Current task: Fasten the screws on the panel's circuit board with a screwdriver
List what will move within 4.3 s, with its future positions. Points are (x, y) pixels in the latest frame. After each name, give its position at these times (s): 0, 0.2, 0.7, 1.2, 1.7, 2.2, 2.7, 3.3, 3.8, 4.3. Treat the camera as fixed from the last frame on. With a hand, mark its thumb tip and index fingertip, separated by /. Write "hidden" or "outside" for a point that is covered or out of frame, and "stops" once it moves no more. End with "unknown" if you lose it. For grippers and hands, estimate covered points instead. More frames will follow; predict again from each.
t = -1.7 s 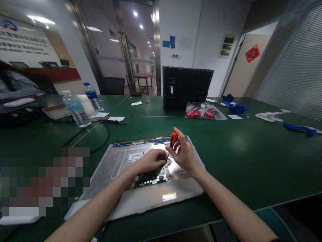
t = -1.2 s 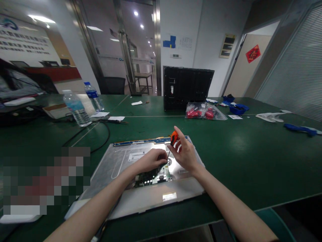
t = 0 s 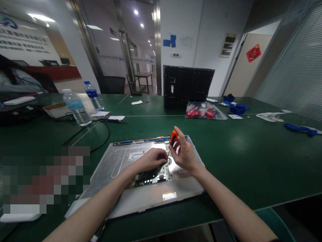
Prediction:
left hand: (166, 162)/(166, 162) (164, 162)/(166, 163) (164, 161)/(165, 163) (165, 162)/(165, 163) (167, 162)/(165, 163) (166, 161)/(165, 163) (166, 161)/(166, 162) (166, 161)/(166, 162) (166, 161)/(166, 162) (163, 153)/(164, 154)

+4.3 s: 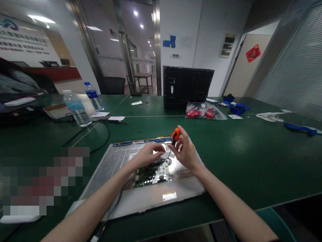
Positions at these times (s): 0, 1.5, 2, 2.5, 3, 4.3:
orange and black screwdriver: (175, 138) (174, 138) (175, 139) (181, 146) (178, 150) (176, 153)
left hand: (163, 153)/(164, 154) (168, 177)/(169, 181) (167, 176)/(168, 180) (167, 179)/(168, 181) (166, 177)/(168, 180) (167, 177)/(171, 178)
right hand: (170, 145)/(179, 126) (170, 146)/(177, 126) (170, 146)/(177, 126) (177, 152)/(182, 133) (174, 156)/(179, 137) (172, 159)/(177, 141)

